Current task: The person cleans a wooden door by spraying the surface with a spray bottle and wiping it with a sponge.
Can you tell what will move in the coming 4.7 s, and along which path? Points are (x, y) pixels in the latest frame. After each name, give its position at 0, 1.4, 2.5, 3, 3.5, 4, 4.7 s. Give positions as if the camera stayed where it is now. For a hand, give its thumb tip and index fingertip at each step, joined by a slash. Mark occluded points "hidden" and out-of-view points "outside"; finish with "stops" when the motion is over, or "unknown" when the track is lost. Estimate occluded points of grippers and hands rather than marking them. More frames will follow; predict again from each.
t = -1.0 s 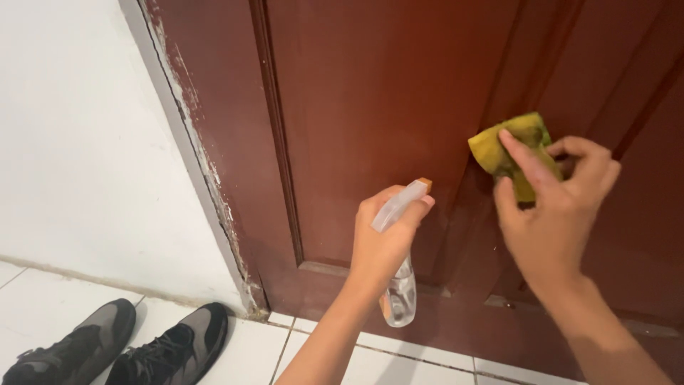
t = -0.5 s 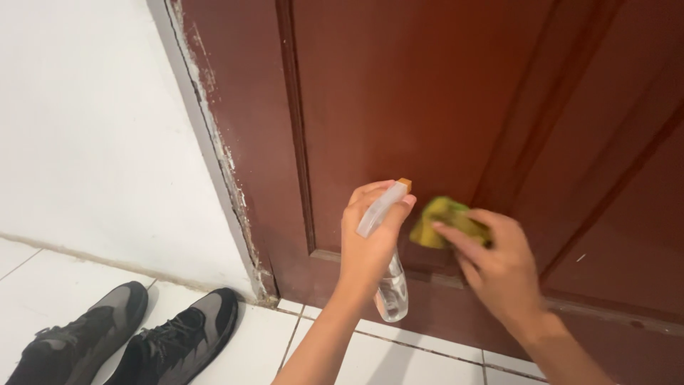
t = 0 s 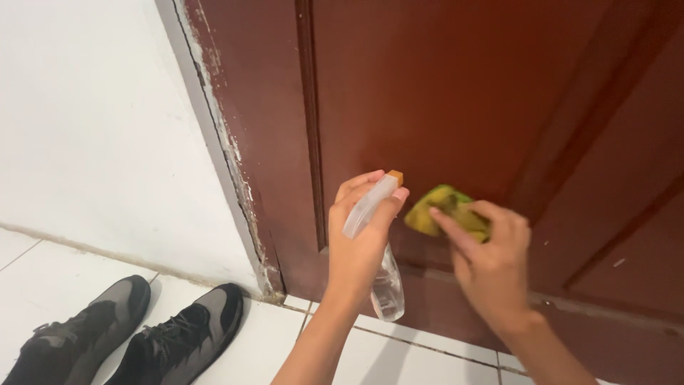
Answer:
clear spray bottle with orange nozzle: (383, 248) (330, 261) (315, 249) (316, 242) (329, 260) (353, 261) (370, 254)
yellow-green sponge: (445, 213) (385, 210) (372, 189) (382, 126) (384, 225) (409, 196) (428, 217)
left hand: (400, 194)/(399, 182) (345, 208)/(348, 201) (331, 196)/(335, 187) (332, 184)/(334, 173) (347, 202)/(349, 193) (370, 208)/(372, 197) (391, 203)/(392, 195)
right hand: (458, 239)/(434, 214) (396, 236)/(376, 210) (392, 215)/(361, 187) (388, 164)/(369, 128) (400, 249)/(376, 222) (419, 224)/(393, 197) (445, 246)/(421, 218)

